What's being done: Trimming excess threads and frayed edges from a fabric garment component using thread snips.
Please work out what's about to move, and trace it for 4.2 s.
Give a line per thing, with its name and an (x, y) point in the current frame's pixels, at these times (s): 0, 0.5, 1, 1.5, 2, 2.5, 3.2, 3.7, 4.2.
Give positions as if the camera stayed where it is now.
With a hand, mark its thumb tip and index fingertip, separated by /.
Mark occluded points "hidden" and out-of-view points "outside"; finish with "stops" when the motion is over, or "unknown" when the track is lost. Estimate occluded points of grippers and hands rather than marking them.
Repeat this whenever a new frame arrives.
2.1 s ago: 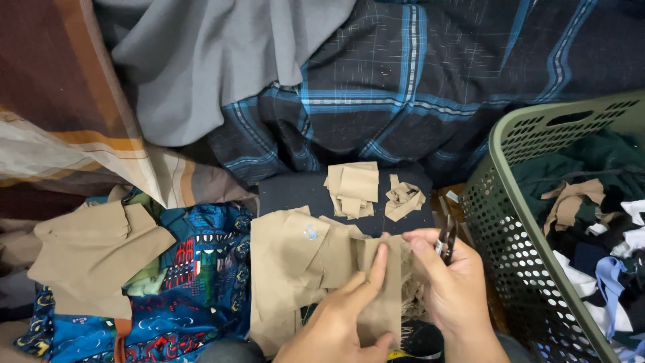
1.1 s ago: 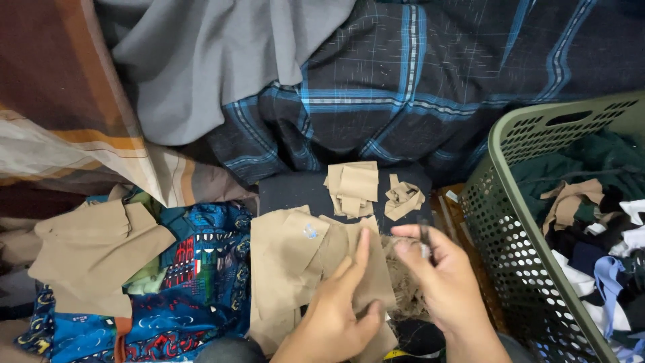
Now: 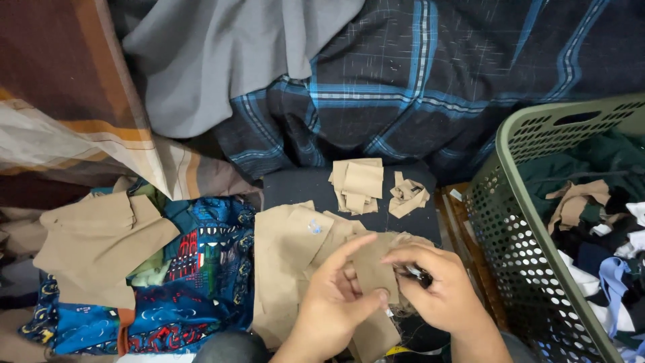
black thread snips: (415, 272) (403, 265) (387, 275) (382, 276) (387, 282) (386, 281) (386, 273) (382, 277) (382, 278)
tan fabric garment piece: (373, 287) (363, 290) (359, 292) (361, 295) stops
left hand: (388, 292)/(374, 235) (366, 271)/(350, 238) (359, 265)/(344, 238) (365, 270)/(351, 240) stops
right hand: (403, 272)/(384, 261) (405, 255)/(383, 245) (385, 279)/(377, 268) (381, 282)/(373, 276) (379, 284)/(373, 275) (380, 283)/(374, 278) (385, 277)/(374, 278) (382, 282)/(373, 282) (379, 282)/(371, 278)

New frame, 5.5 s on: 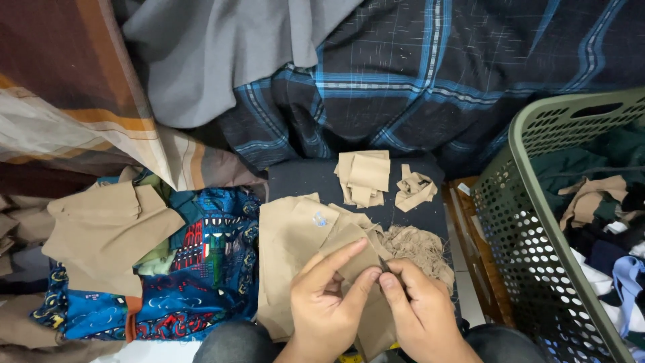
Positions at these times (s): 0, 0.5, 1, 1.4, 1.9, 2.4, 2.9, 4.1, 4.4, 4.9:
black thread snips: (387, 270) (412, 268) (409, 268) (409, 273) (387, 275) stops
tan fabric garment piece: (371, 292) (368, 285) (370, 289) (366, 291) stops
left hand: (374, 270)/(361, 243) (379, 272)/(368, 240) (369, 265)/(368, 240) (365, 265)/(352, 233) (367, 269)/(347, 234) (367, 270)/(350, 237) stops
right hand: (387, 276)/(380, 277) (392, 267)/(392, 265) (385, 268)/(387, 263) (385, 277)/(387, 278) (389, 281)/(376, 276) (386, 283)/(377, 269) (386, 283)/(380, 266) (385, 281)/(373, 275) (386, 280)/(374, 277) (389, 278)/(375, 280)

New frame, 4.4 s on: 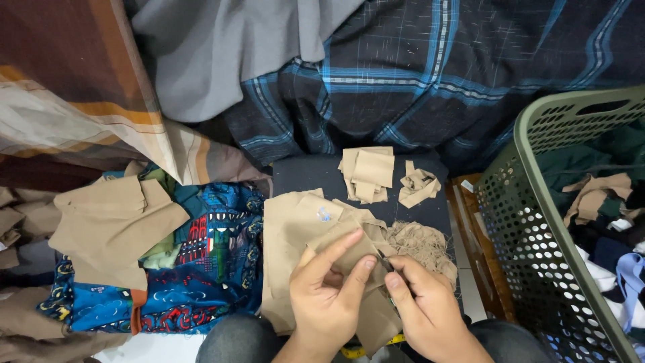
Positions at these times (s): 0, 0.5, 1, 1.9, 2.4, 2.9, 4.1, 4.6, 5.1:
left hand: (371, 260)/(357, 234) (372, 260)/(356, 234) (374, 264)/(362, 236) (369, 260)/(361, 237) (374, 263)/(370, 240) (375, 265)/(369, 242) (381, 268)/(375, 245) stops

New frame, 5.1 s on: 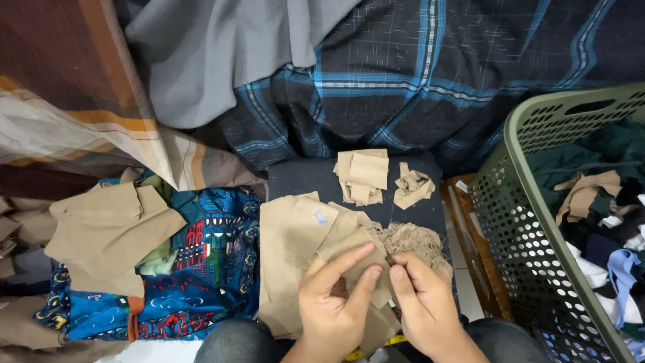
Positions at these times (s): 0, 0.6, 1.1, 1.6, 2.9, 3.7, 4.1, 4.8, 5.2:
right hand: (395, 267)/(384, 277) (391, 272)/(384, 277) (390, 273)/(384, 280) (391, 273)/(383, 278) (388, 276)/(382, 277) stops

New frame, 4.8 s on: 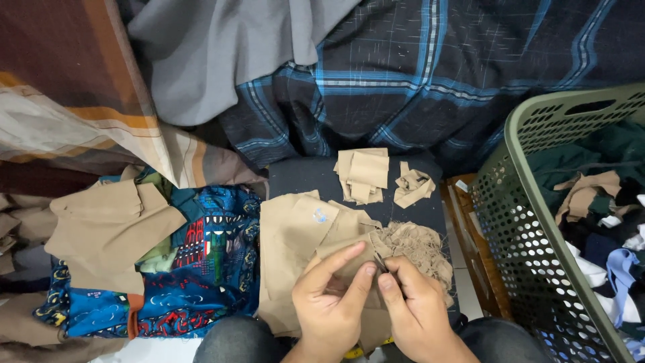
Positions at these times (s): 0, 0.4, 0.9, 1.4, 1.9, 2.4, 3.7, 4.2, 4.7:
left hand: (371, 265)/(363, 246) (370, 266)/(363, 245) (376, 270)/(369, 249) (378, 271)/(370, 249) (378, 270)/(369, 248) (373, 270)/(371, 248) (380, 273)/(375, 254) stops

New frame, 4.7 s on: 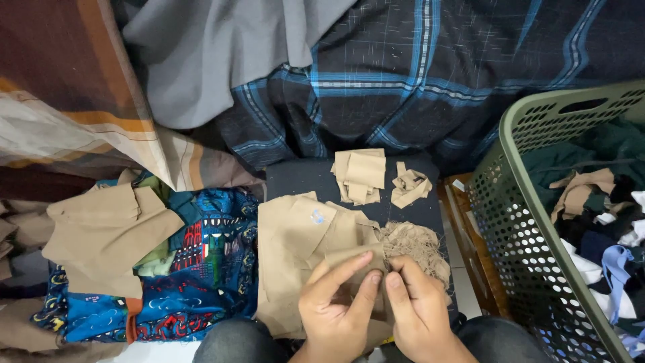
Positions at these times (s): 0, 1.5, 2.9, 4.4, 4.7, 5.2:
black thread snips: (388, 268) (391, 267) (415, 263) (378, 268) stops
tan fabric garment piece: (363, 278) (367, 278) (383, 291) (359, 288) stops
left hand: (375, 272)/(372, 255) (381, 277)/(373, 254) (377, 269)/(378, 241) (363, 264)/(339, 233) stops
right hand: (392, 275)/(382, 275) (394, 274)/(383, 275) (390, 271)/(388, 249) (381, 275)/(374, 280) stops

